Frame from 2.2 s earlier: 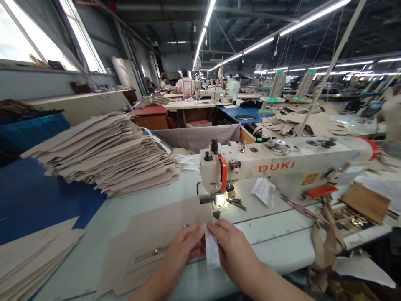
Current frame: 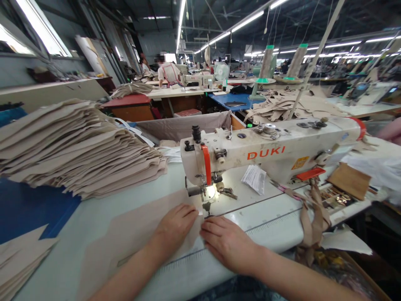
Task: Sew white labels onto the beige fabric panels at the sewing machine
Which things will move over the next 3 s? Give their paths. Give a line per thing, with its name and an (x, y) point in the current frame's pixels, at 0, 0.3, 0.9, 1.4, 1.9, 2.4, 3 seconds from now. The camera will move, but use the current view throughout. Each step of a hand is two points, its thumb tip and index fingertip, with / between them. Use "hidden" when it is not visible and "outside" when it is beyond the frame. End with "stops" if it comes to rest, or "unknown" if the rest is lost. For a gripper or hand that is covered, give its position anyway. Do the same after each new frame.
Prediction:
beige fabric panel with zipper: (143, 241) (142, 237) (141, 240) (141, 240) (153, 223) (155, 216) (154, 215)
left hand: (192, 216)/(199, 216) (192, 215)/(199, 215) (193, 216)/(200, 214) (195, 225)/(201, 213) (201, 212)/(205, 201) (202, 207)/(206, 197) (200, 201)/(204, 193)
right hand: (204, 245)/(199, 238) (205, 244)/(199, 238) (206, 226)/(203, 225) (206, 218)/(206, 218) (209, 204)/(208, 205) stops

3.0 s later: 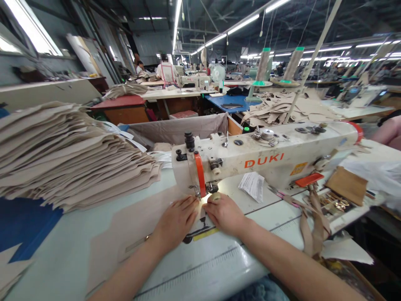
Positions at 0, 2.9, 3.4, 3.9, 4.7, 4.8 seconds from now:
beige fabric panel with zipper: hidden hidden (78, 284) (135, 246) (123, 269) (123, 269)
white label: hidden hidden hidden (253, 185) (211, 240) (193, 254)
left hand: (196, 211)/(200, 202) outside (119, 277)/(154, 248) (182, 239)/(185, 218) (201, 242)/(207, 232) (197, 242)/(203, 236)
right hand: (205, 211)/(206, 213) (205, 228)/(200, 226) (209, 224)/(207, 228) (260, 193)/(258, 192) (220, 237)/(218, 242) (200, 253)/(197, 258)

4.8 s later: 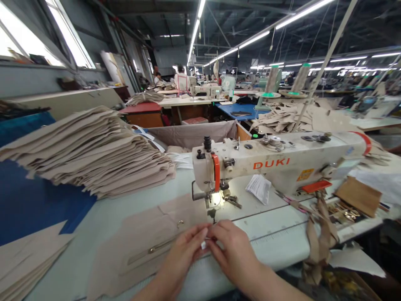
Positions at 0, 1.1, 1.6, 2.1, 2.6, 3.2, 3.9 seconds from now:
beige fabric panel with zipper: (149, 245) (147, 244) (150, 243) (149, 241) (149, 239) (151, 239) (163, 221)
white label: (205, 242) (203, 214) (205, 217) (207, 219) (206, 217) (207, 212) hidden
left hand: (209, 230)/(213, 228) (196, 217)/(203, 217) (197, 219)/(204, 219) (198, 219)/(206, 217) (197, 220)/(205, 216) (201, 223)/(207, 213) (206, 211)/(212, 204)
right hand: (210, 243)/(208, 247) (207, 209)/(205, 213) (209, 245)/(202, 236) (209, 244)/(202, 235) (209, 243)/(202, 236) (210, 219)/(209, 218) (214, 207)/(214, 210)

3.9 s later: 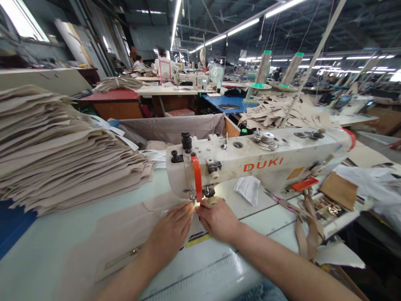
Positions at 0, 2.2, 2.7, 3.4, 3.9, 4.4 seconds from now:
beige fabric panel with zipper: (132, 242) hidden outside hidden hidden hidden
right hand: (198, 215)/(199, 217) (202, 220)/(196, 225) (203, 222)/(196, 221) (201, 228)/(198, 223) (202, 226)/(198, 222) (202, 224)/(197, 222)

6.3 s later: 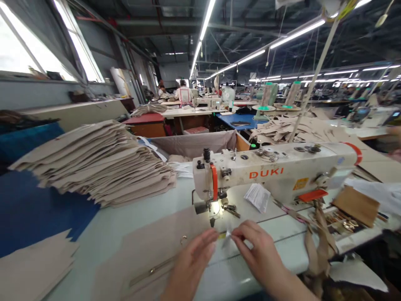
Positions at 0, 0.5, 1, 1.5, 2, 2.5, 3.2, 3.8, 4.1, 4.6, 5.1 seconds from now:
beige fabric panel with zipper: (149, 263) (149, 263) (149, 267) (149, 263) (149, 262) (148, 262) (150, 261) (155, 249) (157, 243) (159, 240) (159, 233)
white label: (227, 237) (198, 257) (206, 237) (205, 229) (208, 230) (209, 230) (209, 229) hidden hidden hidden hidden
left hand: (209, 244)/(214, 234) (203, 247)/(200, 256) (198, 246)/(208, 239) (198, 231)/(205, 235) (202, 233)/(208, 235) (201, 233)/(209, 233) (200, 237)/(209, 232) (204, 230)/(209, 220) (206, 226)/(211, 217) (205, 222)/(211, 214) (205, 218)/(209, 211)
right hand: (236, 235)/(233, 241) (210, 239)/(210, 237) (204, 230)/(207, 239) (215, 251)/(207, 249) (212, 268)/(204, 253) (213, 268)/(204, 254) (212, 236)/(210, 236) (213, 225)/(211, 225) (213, 220)/(212, 222) stops

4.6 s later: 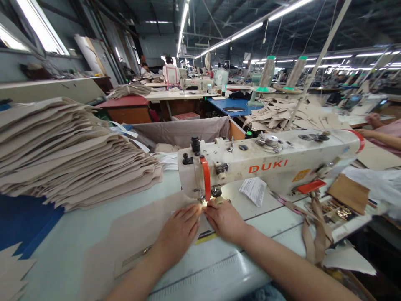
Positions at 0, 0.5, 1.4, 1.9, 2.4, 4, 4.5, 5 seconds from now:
beige fabric panel with zipper: (143, 243) (143, 235) (143, 290) outside outside stops
beige fabric panel with zipper: (9, 272) (9, 272) (9, 272) (9, 272) outside hidden hidden hidden
white label: hidden hidden (176, 262) (88, 256) outside outside hidden hidden
white label: hidden hidden hidden hidden hidden hidden (255, 190) (258, 199)
left hand: (197, 221)/(203, 211) (196, 216)/(201, 207) outside/(156, 294) unknown
right hand: (205, 214)/(202, 215) (205, 215)/(204, 216) (208, 226)/(204, 224) (207, 229)/(205, 224) (207, 231)/(205, 224) (214, 228)/(212, 232) (260, 197)/(259, 199) (259, 203)/(259, 208)

